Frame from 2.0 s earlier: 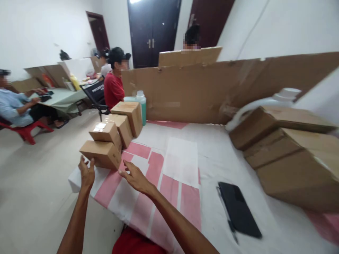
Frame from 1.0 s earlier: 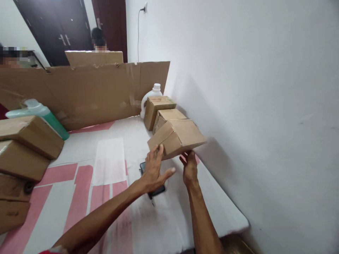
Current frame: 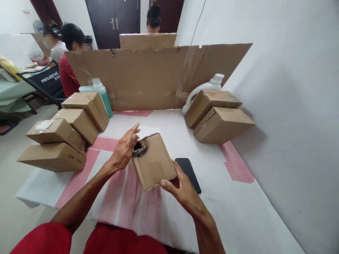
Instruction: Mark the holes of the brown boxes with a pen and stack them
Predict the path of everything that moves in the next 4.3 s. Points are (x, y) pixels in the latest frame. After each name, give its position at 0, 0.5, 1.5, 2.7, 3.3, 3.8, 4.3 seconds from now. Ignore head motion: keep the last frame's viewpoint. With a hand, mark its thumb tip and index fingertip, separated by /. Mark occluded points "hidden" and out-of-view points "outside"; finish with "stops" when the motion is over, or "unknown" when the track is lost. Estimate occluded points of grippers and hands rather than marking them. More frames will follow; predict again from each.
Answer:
brown cardboard box with a blackened corner hole: (154, 162) (150, 190) (142, 195) (155, 202) (156, 199) (149, 197) (149, 196)
clear pen with black grip: hidden hidden hidden (183, 171) (187, 153) (169, 175) (170, 180)
left hand: (133, 135)/(139, 124) (136, 155)/(144, 150) (141, 167)/(141, 158) (145, 179)/(143, 162) (145, 179)/(143, 162) (143, 176)/(142, 160) (143, 177)/(142, 160)
right hand: (159, 179)/(159, 162) (160, 182)/(163, 168) (172, 166)/(170, 168) (150, 168)/(150, 166) (162, 155)/(163, 158) (172, 185)/(171, 186) (179, 181)/(193, 178)

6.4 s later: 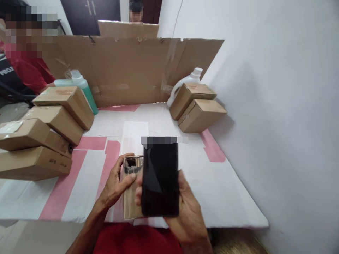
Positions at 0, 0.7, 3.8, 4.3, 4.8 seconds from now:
brown cardboard box with a blackened corner hole: hidden (144, 188) (13, 191) stops
small brown cardboard box with a torn corner hole: (201, 116) (201, 116) (191, 120) (124, 147) (126, 158)
black smartphone: (160, 177) (175, 166) stops
right hand: (179, 168)/(148, 173) (180, 163)/(178, 165) (197, 132)/(197, 128) (144, 146)/(138, 140) (148, 164)/(149, 148)

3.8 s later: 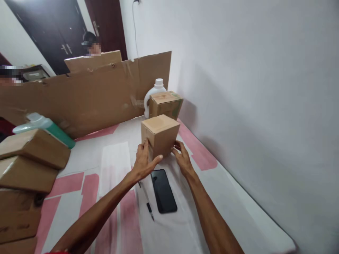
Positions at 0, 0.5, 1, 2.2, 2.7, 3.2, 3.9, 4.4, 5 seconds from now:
small brown cardboard box with a torn corner hole: (160, 135) (66, 204) (60, 226) outside outside (47, 253) outside outside outside
clear pen with black grip: (147, 201) (147, 201) (147, 201) (147, 201) (147, 201) (144, 195) (118, 197) (114, 210) (140, 193)
left hand: (162, 155)/(148, 137) (87, 220)/(63, 199) (63, 242)/(63, 207) (85, 206)/(86, 185) (90, 196)/(94, 185) (70, 196)/(83, 191) (73, 198)/(87, 196) (72, 200)/(88, 197) (72, 199)/(87, 193)
right hand: (172, 146)/(173, 141) (111, 182)/(109, 173) (114, 208)/(121, 181) (98, 203)/(95, 205) (127, 198)/(129, 193) (147, 205)/(148, 204) (105, 199)/(107, 196) (94, 217)/(90, 216) (144, 203)/(145, 206)

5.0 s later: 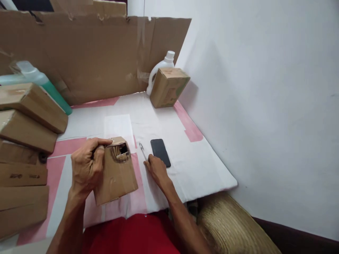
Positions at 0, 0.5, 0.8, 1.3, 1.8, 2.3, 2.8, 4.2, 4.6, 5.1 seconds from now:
small brown cardboard box with a torn corner hole: (115, 173) (115, 173) (115, 172) (111, 175) (106, 184) (106, 181) (110, 167) (108, 146) (77, 135) (58, 131)
black smartphone: (160, 152) (159, 152) (155, 152) (137, 172) (125, 192) (132, 187) (159, 146) (165, 147) stops
left hand: (100, 146)/(111, 144) (100, 145)/(110, 144) (99, 145)/(109, 144) (100, 148)/(111, 147) (102, 149)/(111, 148) (101, 147)/(111, 146) (96, 138)/(106, 138) (80, 166)/(85, 158) (48, 147)/(51, 140) (52, 147)/(28, 146)
right hand: (146, 162)/(147, 163) (155, 161)/(165, 155) (154, 155)/(156, 156) (156, 154)/(120, 169) (138, 173)/(106, 195) (145, 171)/(112, 187) (172, 139)/(152, 143) (124, 146)/(126, 136) (78, 112)/(84, 120) (68, 117)/(73, 114)

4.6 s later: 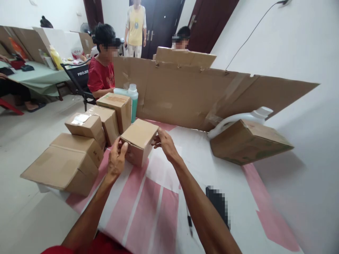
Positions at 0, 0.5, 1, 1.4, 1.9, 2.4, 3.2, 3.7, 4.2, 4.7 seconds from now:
small brown cardboard box with a torn corner hole: (139, 142) (126, 130) stops
brown cardboard box with green print: (248, 143) (248, 143) (248, 143) (250, 142) (164, 172) (156, 180) (170, 184) (166, 179) (164, 207) outside
left hand: (126, 143)/(125, 138) (124, 144)/(111, 134) (223, 154)/(213, 140) (252, 152)/(230, 135) (177, 204)/(183, 172) (156, 191)/(157, 164) (136, 183)/(146, 163) (146, 177)/(145, 164) (147, 167)/(152, 161) (205, 244)/(200, 201)
right hand: (158, 128)/(153, 134) (143, 126)/(144, 125) unknown

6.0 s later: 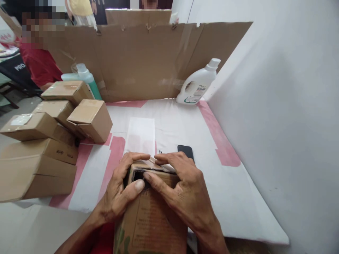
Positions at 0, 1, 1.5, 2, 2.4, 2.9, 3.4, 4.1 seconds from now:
brown cardboard box with green print: (151, 212) (160, 210) (143, 203) (149, 201) (152, 217) (148, 209) (141, 191) (157, 181)
clear pen with black grip: (160, 152) (160, 152) (166, 168) (180, 172) (211, 181) (241, 127) (167, 161) hidden
black smartphone: (186, 154) (186, 154) (186, 154) (186, 154) (186, 154) (186, 154) (186, 154) (191, 160)
left hand: (143, 181)/(147, 157) (141, 195)/(142, 173) (121, 175)/(122, 155) (134, 199)/(126, 155) (142, 202)/(133, 157) (133, 193)/(127, 154) (123, 172)/(117, 146) (138, 174)/(130, 138)
right hand: (146, 171)/(153, 161) (161, 181)/(165, 167) (174, 179)/(175, 182) unknown

